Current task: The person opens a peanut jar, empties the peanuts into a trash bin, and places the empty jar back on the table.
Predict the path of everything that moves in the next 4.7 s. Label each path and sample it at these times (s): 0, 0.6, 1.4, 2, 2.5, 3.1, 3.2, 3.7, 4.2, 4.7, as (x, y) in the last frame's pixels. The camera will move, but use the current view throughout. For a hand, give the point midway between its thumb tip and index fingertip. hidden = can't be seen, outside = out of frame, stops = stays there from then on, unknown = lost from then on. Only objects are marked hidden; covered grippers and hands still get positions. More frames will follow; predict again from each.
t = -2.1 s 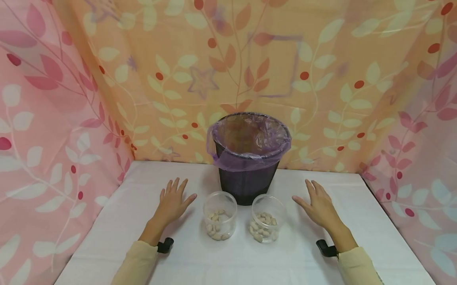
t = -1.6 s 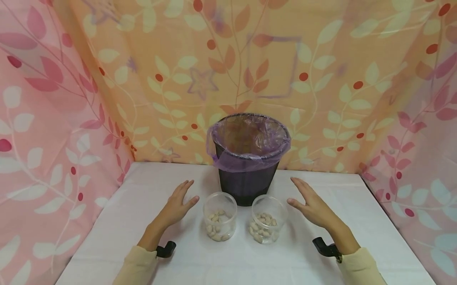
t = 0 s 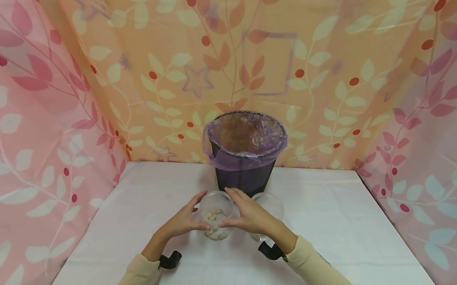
clear plastic peanut jar: (216, 218) (216, 218) (214, 217) (219, 210) (232, 202) (238, 201) (239, 201) (242, 206) (232, 200) (229, 199)
clear round plastic lid: (216, 206) (215, 207) (214, 206) (219, 199) (233, 187) (240, 187) (241, 187) (247, 192) (241, 189) (239, 187)
left hand: (207, 209) (210, 211) (209, 210) (212, 205) (226, 196) (234, 196) (235, 197) (241, 204) (236, 200) (234, 199)
right hand: (221, 207) (220, 209) (217, 210) (222, 203) (239, 192) (246, 190) (248, 188) (245, 191) (236, 189) (235, 190)

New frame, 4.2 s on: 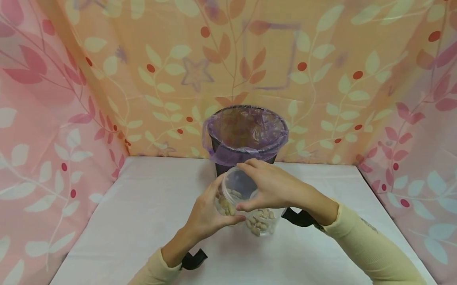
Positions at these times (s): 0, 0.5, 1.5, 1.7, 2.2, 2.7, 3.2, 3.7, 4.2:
clear round plastic lid: (241, 185) (240, 184) (234, 180) (234, 179) (236, 184) (235, 179) stops
left hand: (236, 197) (234, 196) (228, 192) (228, 190) (228, 195) (227, 191) stops
right hand: (237, 186) (236, 187) (227, 180) (226, 184) (232, 194) (226, 180) (226, 187) (225, 179) (224, 180)

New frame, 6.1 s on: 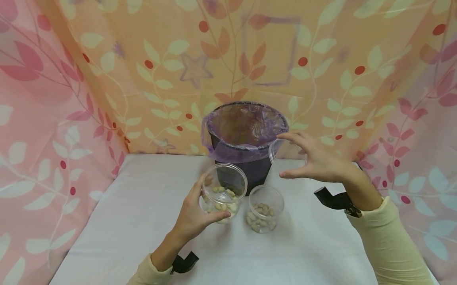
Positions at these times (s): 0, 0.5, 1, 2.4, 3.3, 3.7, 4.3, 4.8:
clear round plastic lid: (287, 158) (305, 154) (309, 155) (305, 175) (303, 186) stops
right hand: (279, 156) (296, 150) (300, 151) (298, 172) (296, 182) stops

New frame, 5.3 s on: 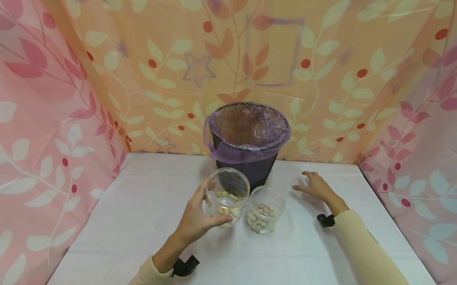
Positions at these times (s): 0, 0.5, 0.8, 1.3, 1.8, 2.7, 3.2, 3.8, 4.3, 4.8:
clear plastic peanut jar: (226, 197) (227, 197) (228, 196) (227, 197) (226, 198) (218, 190) (198, 164) (175, 127) (186, 110) (201, 105)
left hand: (222, 197) (222, 196) (223, 196) (222, 197) (221, 197) (213, 190) (192, 163) (170, 120) (183, 105) (198, 104)
right hand: (298, 180) (299, 160) (300, 149) (296, 132) (286, 129) stops

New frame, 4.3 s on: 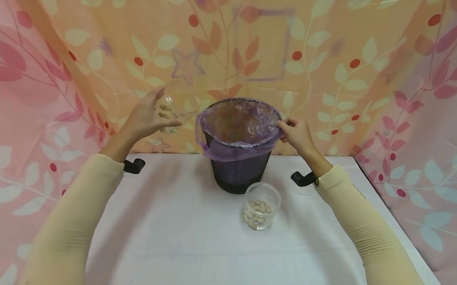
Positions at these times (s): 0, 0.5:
clear plastic peanut jar: (175, 109) (190, 103)
left hand: (172, 103) (187, 102)

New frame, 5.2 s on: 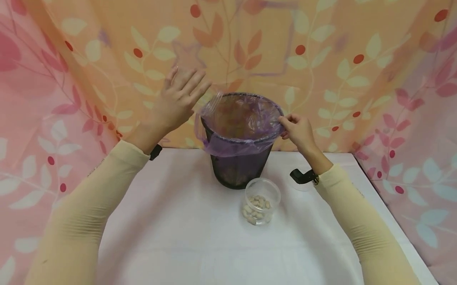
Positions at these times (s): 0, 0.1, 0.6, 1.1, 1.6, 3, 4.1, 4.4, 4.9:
clear plastic peanut jar: (200, 95) (198, 95) (198, 98) (193, 99) (194, 99) (174, 119) (183, 168) (187, 180) (193, 189)
left hand: (199, 94) (198, 96) (198, 99) (191, 97) (191, 98) (168, 123) (175, 170) (180, 177) (187, 188)

